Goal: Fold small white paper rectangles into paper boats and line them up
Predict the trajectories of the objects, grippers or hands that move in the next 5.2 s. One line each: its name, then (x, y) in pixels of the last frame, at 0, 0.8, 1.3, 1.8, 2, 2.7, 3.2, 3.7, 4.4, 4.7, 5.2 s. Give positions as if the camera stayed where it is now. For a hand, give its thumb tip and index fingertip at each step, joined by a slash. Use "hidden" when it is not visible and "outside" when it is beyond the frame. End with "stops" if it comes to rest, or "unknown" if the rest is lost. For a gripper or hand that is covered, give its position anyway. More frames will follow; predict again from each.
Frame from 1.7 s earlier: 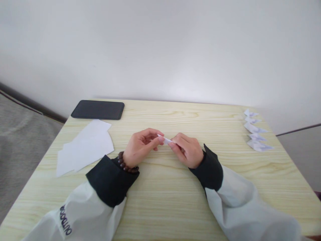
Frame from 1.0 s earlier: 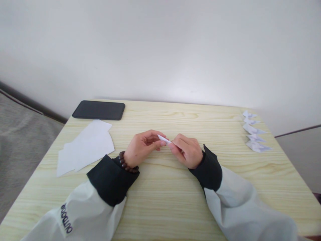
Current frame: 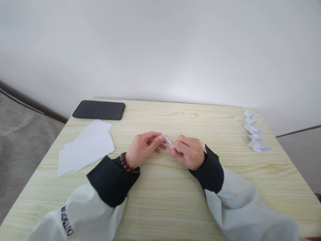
left hand: (166, 137)/(167, 140) (167, 141)/(167, 137) (167, 139)/(167, 136) (166, 141)/(163, 141) (165, 138)/(162, 137) (166, 140)/(167, 132) (166, 141)/(168, 133) (166, 140)/(167, 133) (167, 143)/(167, 140) (169, 140)/(173, 144) (173, 145)/(174, 144)
right hand: (170, 146)/(174, 152) (169, 148)/(172, 154) (170, 147)/(172, 154) (170, 149)/(174, 157) (170, 146)/(172, 152) (167, 147)/(172, 150) (168, 147)/(168, 149) (172, 142)/(170, 142) (171, 143)/(174, 146) (173, 144)/(171, 146) (171, 144)/(171, 145)

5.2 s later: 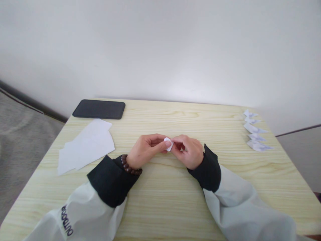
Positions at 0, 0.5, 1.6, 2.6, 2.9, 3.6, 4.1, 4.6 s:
small folded white paper: (169, 144) (166, 138) (167, 139) (166, 143) (166, 140) stops
left hand: (173, 144)/(174, 143) (170, 140)/(169, 137) (167, 141)/(167, 138) (167, 139)/(166, 141) (170, 142)/(167, 138) (169, 142)/(165, 140) (168, 140)/(165, 137) (167, 141)/(163, 139)

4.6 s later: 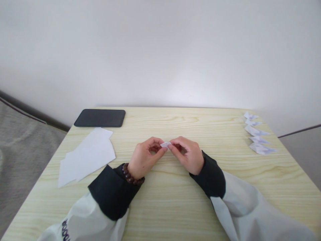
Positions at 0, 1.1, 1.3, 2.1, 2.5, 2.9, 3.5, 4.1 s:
small folded white paper: (166, 145) (167, 152) (167, 152) (167, 148) (167, 148) (167, 151) (168, 147) (167, 141)
left hand: (168, 148)/(164, 146) (167, 147)/(166, 150) (168, 148)/(167, 151) (170, 149)/(166, 151) (170, 149)/(166, 149) (168, 146)/(167, 148) (166, 142)/(164, 144) (159, 139)/(159, 137)
right hand: (170, 146)/(168, 148) (169, 149)/(169, 152) (169, 149)/(169, 152) (170, 147)/(170, 149) (170, 146)/(170, 149) (170, 148)/(170, 150) (172, 144)/(171, 146) (177, 142)/(173, 141)

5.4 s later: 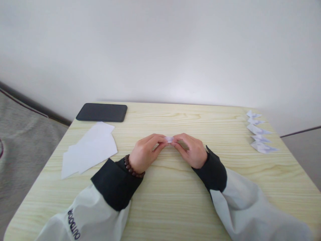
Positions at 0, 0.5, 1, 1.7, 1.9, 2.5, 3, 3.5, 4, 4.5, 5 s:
small folded white paper: (170, 139) (169, 140) (169, 141) (171, 143) (169, 142) (169, 144) (166, 148) (168, 146) (168, 145) (169, 141) (170, 144)
right hand: (173, 143)/(173, 144) (172, 142)/(173, 143) (173, 141)/(173, 140) (174, 146)/(168, 143) (174, 146)/(169, 145) (173, 147)/(169, 146) (171, 149)/(170, 149) (173, 147)/(171, 148) (174, 143)/(173, 145) (173, 145)/(173, 140) (172, 147)/(169, 147)

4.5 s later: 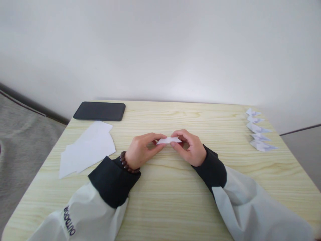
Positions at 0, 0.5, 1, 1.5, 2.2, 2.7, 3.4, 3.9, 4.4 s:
small folded white paper: (169, 140) (169, 143) (168, 141) (167, 140) (167, 140) (168, 140) (169, 143) (170, 149) (168, 153)
left hand: (164, 145)/(166, 139) (165, 144)/(167, 144) (166, 143)/(166, 142) (165, 141)/(167, 141) (167, 142)/(165, 139) (165, 140)/(165, 145) (166, 145)/(160, 153) (166, 150)/(154, 161) (169, 155)/(160, 163)
right hand: (172, 143)/(172, 139) (171, 145)/(168, 146) (171, 142)/(171, 144) (172, 139)/(169, 139) (171, 144)/(171, 140) (172, 142)/(170, 138) (173, 145)/(174, 150) (175, 145)/(183, 159) (173, 151)/(177, 158)

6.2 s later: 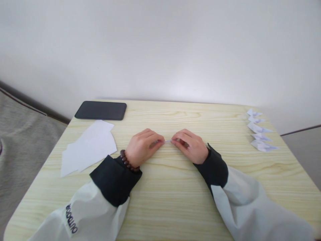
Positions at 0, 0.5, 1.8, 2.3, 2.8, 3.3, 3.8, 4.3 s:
small folded white paper: (168, 142) (168, 141) (169, 146) (172, 148) (170, 147) (169, 147) (170, 144) (169, 143)
left hand: (163, 142)/(164, 143) (161, 142)/(164, 143) (167, 147)/(169, 145) (166, 149)/(167, 149) (168, 148)/(166, 149) (168, 148)/(168, 147) (165, 147)/(165, 146) (166, 145)/(164, 144)
right hand: (174, 142)/(172, 142) (176, 144)/(171, 145) (171, 148)/(170, 146) (170, 150)/(171, 149) (170, 149)/(170, 148) (171, 149)/(170, 147) (172, 145)/(172, 145) (177, 144)/(173, 145)

